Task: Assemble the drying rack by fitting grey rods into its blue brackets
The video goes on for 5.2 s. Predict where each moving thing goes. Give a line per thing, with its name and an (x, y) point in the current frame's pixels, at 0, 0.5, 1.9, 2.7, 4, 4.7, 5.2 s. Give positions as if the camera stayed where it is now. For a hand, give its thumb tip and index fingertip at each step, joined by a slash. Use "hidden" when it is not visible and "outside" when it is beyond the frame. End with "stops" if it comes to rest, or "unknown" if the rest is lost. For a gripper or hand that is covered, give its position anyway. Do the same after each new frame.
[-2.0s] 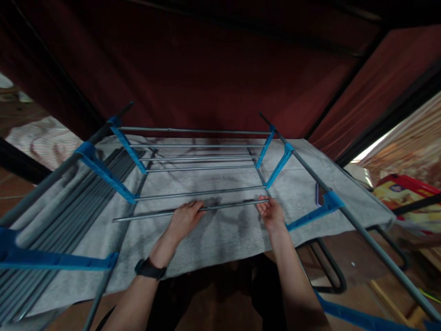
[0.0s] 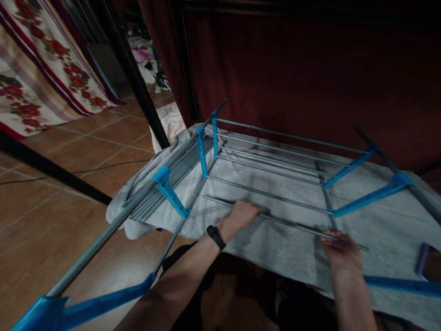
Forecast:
grey metal rod: (272, 218) (277, 223) (264, 206) (263, 206) (277, 208) (275, 210) (273, 212)
left hand: (255, 215)/(253, 216) (260, 219)/(264, 221) (258, 208)/(258, 207) (249, 205)/(251, 203) (251, 206)/(253, 203) (257, 210)/(262, 207) (265, 216)/(274, 212)
right hand: (342, 238)/(345, 237) (344, 239)/(350, 240) (325, 225)/(330, 223) (343, 230)/(346, 232) (296, 212)/(297, 216) (297, 216)/(301, 216) (297, 217)/(299, 215)

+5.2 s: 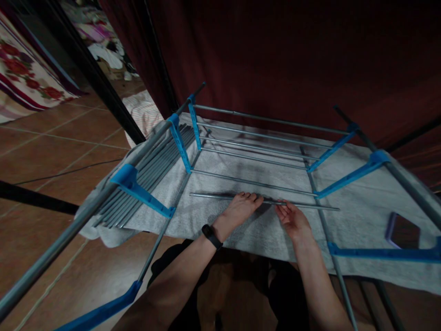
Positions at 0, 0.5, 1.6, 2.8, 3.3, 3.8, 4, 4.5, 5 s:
grey metal rod: (262, 201) (258, 197) (245, 195) (251, 199) (252, 199) (255, 200) (257, 200) (267, 196) (263, 190)
left hand: (254, 206)/(262, 201) (248, 201)/(258, 196) (240, 196)/(243, 193) (245, 202)/(246, 201) (244, 201)/(245, 200) (241, 202)/(244, 200) (244, 202)/(245, 200) (249, 196)/(252, 189) (263, 205)/(263, 199)
right hand: (285, 203)/(286, 201) (298, 203)/(298, 201) (321, 210)/(331, 210) unknown

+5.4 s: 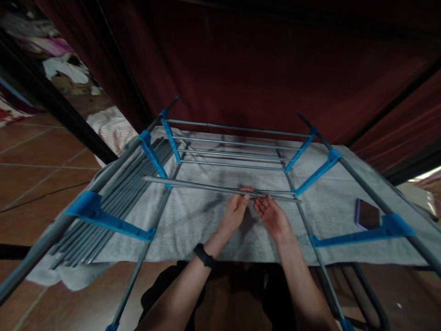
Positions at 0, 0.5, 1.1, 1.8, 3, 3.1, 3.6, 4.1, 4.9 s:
grey metal rod: (222, 189) (181, 169) (256, 186) (225, 201) (231, 211) (233, 211) (236, 210) (240, 208) (241, 209)
left hand: (248, 196)/(252, 192) (186, 174)/(191, 164) (248, 194)/(250, 185) (239, 205)/(237, 203) (227, 214)/(229, 214) (227, 214)/(230, 214) (229, 214)/(236, 209) (229, 213)/(235, 207) (233, 213)/(236, 208)
right hand: (268, 197)/(265, 197) (269, 198)/(265, 197) (274, 197)/(273, 195) (287, 199)/(288, 197) (303, 210)/(304, 210) (303, 212)/(304, 210) (308, 216)/(310, 211) (314, 217)/(312, 210) (314, 218)/(314, 213)

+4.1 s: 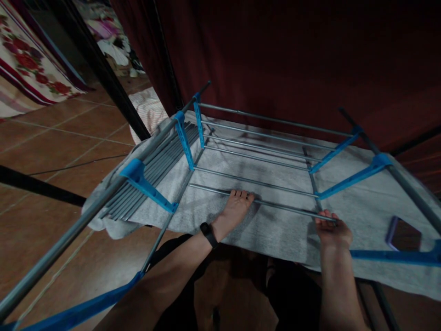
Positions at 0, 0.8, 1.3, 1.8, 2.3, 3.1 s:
grey metal rod: (255, 200) (256, 201) (257, 203) (254, 201) (251, 199) (244, 189)
left hand: (246, 202)/(252, 198) (249, 203)/(252, 200) (250, 204)/(253, 198) (248, 203)/(253, 199) (246, 202)/(248, 199) (241, 191)/(242, 189)
right hand: (335, 224)/(335, 217) (335, 226)/(336, 220) (337, 225)/(338, 220) (335, 217)/(338, 218) (331, 215)/(335, 212) (322, 199)/(325, 197)

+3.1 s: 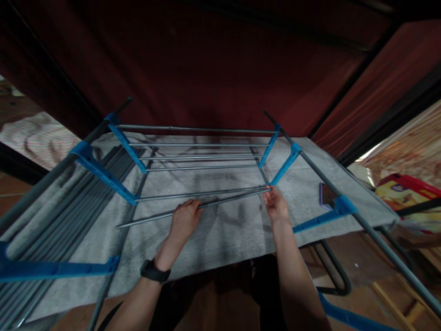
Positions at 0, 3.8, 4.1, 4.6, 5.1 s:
grey metal rod: (202, 206) (206, 195) (206, 199) stops
left hand: (199, 210)/(201, 207) (128, 215)/(118, 208) unknown

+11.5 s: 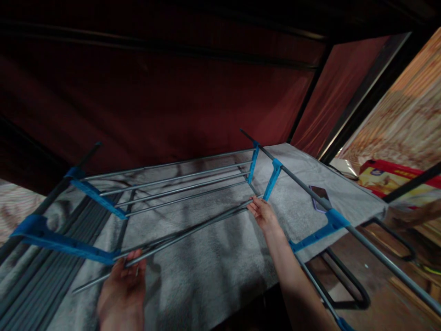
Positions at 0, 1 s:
grey metal rod: (189, 234) (183, 240)
right hand: (252, 197)/(258, 201) (234, 219)/(233, 220)

